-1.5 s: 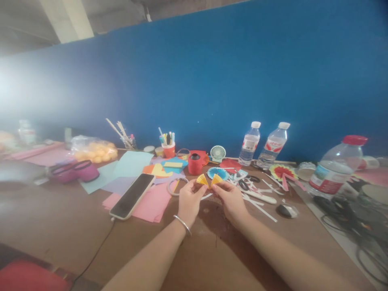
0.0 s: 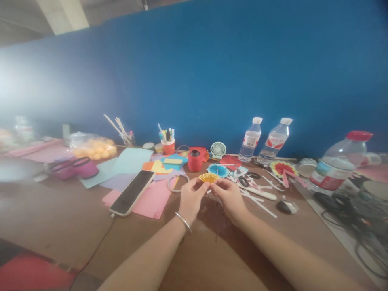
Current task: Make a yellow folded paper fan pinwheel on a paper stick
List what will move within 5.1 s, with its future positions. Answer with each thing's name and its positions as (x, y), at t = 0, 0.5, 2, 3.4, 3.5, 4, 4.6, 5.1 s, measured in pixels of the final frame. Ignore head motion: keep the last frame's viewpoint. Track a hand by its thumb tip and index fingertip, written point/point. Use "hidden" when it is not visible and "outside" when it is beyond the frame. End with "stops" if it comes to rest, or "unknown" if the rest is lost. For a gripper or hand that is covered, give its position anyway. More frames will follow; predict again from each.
yellow pleated paper fan: (209, 178) (208, 178) (208, 180) hidden hidden (206, 187) (210, 186) (210, 183)
right hand: (213, 187)/(215, 190) (212, 185)/(212, 187) (213, 182)/(211, 179) (213, 191)/(209, 183) (214, 189)/(210, 185) (215, 188)/(211, 184) (217, 189)/(213, 187) (215, 189)/(212, 175)

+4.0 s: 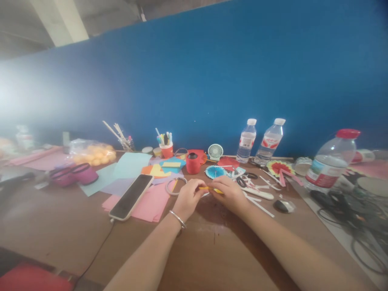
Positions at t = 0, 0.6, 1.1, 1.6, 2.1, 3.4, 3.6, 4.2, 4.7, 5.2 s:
yellow pleated paper fan: (204, 189) (207, 187) (207, 185) (206, 180) (199, 176) (195, 176) (196, 178) (198, 181) stops
yellow pleated paper fan: (218, 192) (218, 192) (218, 192) (218, 192) (218, 192) (220, 179) (216, 183) (212, 185) stops
left hand: (207, 190)/(207, 188) (204, 188)/(205, 188) (202, 187)/(205, 186) (203, 184)/(203, 182) (196, 180)/(195, 179) (197, 181)/(195, 177) (200, 184)/(197, 178) (204, 187)/(203, 181) stops
right hand: (212, 190)/(208, 186) (214, 190)/(210, 189) (212, 190)/(209, 177) (210, 185)/(208, 185) (212, 184)/(211, 184) (219, 182)/(219, 180) (213, 183)/(213, 178) (210, 186)/(211, 182) (211, 185)/(211, 183) (209, 188)/(209, 185)

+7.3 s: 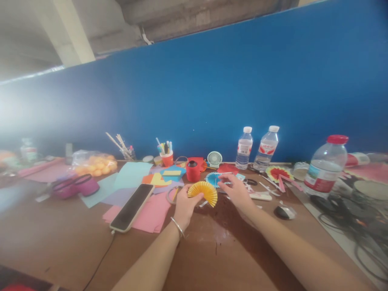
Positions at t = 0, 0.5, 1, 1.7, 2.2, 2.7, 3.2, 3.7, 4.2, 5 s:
yellow pleated paper fan: (196, 190) (199, 192) (200, 193) (200, 193) (201, 191) (204, 189) (205, 192) (201, 196) (204, 213) (204, 213)
yellow pleated paper fan: (210, 194) (213, 198) (214, 199) (214, 199) (216, 197) (218, 194) (219, 194) (216, 201) (225, 215) (225, 215)
white tape roll: (176, 195) (176, 195) (176, 195) (176, 195) (176, 195) (176, 195) (176, 195) (176, 195) (178, 194) (203, 181)
white paper stick: (204, 204) hidden hidden hidden hidden hidden hidden hidden (208, 200) (210, 199)
left hand: (203, 194)/(198, 188) (206, 195)/(206, 193) (208, 197)/(207, 193) (208, 196)/(207, 191) (208, 196)/(207, 192) (208, 196)/(207, 193) (211, 201)/(209, 195) (207, 196)/(206, 193) (180, 200)/(184, 197) (200, 192)/(202, 189)
right hand: (221, 182)/(219, 181) (211, 194)/(208, 193) (211, 194)/(210, 193) (210, 194)/(209, 194) (213, 191)/(212, 192) (216, 187)/(215, 189) (217, 187)/(215, 188) (212, 193)/(209, 191) (218, 197)/(213, 195) (213, 192)/(212, 183)

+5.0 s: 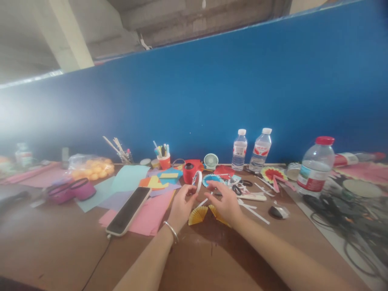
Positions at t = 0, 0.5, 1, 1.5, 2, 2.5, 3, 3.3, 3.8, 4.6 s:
white tape roll: (197, 183) (201, 185) (203, 187) (195, 188) (195, 192) (197, 194) (195, 196) (194, 196) (195, 198) (176, 194)
black-handled scissors: (236, 190) (236, 190) (236, 190) (236, 190) (236, 190) (236, 190) (236, 190) (226, 194) (207, 201) (235, 189)
left hand: (196, 194)/(197, 191) (201, 201)/(204, 200) (203, 200)/(205, 200) (202, 201)/(204, 200) (198, 197)/(201, 198) (201, 202)/(207, 204) (199, 200)/(202, 204) (198, 199)/(201, 204) (199, 201)/(205, 203) (182, 196)/(182, 196)
right hand: (208, 194)/(207, 184) (207, 190)/(205, 190) (204, 195)/(203, 184) (208, 193)/(205, 191) (210, 191)/(209, 193) (210, 192)/(214, 178) (210, 196)/(207, 190) (219, 187)/(215, 175) (204, 202)/(201, 201) (216, 189)/(212, 188)

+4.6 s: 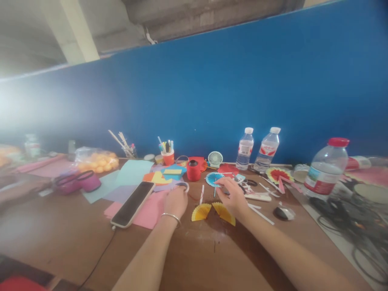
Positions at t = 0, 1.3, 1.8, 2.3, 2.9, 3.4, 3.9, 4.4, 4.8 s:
yellow pleated paper fan: (201, 212) (197, 192) hidden hidden hidden hidden hidden (206, 188) (206, 188)
left hand: (185, 192)/(186, 192) (202, 191)/(205, 191) (202, 192)/(205, 191) (203, 193)/(206, 192) (203, 193)/(205, 192) (204, 194)/(206, 193) (203, 192)/(207, 187) (202, 190)/(203, 187) (202, 190)/(203, 189)
right hand: (221, 187)/(217, 186) (208, 192)/(211, 194) (208, 193)/(209, 195) (208, 192)/(209, 195) (207, 193)/(210, 195) (206, 194)/(210, 195) (210, 191)/(209, 190) (209, 194)/(208, 191) (210, 191)/(211, 191)

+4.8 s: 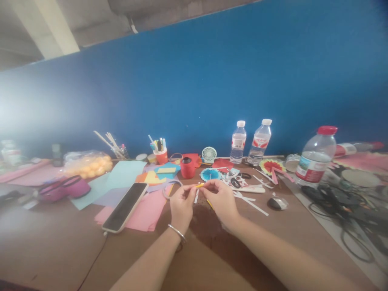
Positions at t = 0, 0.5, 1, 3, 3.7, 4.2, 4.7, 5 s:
yellow pleated paper fan: (199, 186) (199, 186) (197, 187) (193, 186) (197, 192) (199, 195) (197, 190) (197, 190)
black-handled scissors: (234, 183) (234, 183) (234, 183) (234, 183) (234, 183) (234, 183) (233, 178) (228, 177)
left hand: (195, 188)/(196, 187) (195, 190)/(196, 189) (191, 188)/(191, 188) (184, 183)/(187, 186) (191, 187)/(195, 193) (201, 198)/(201, 195) (199, 192)/(199, 193) (199, 192)/(198, 192)
right hand: (203, 188)/(205, 188) (204, 190)/(205, 189) (203, 190)/(205, 188) (215, 176)/(213, 177) (203, 192)/(204, 191) (207, 200)/(202, 185) (232, 180)/(233, 180) (231, 175)/(228, 175)

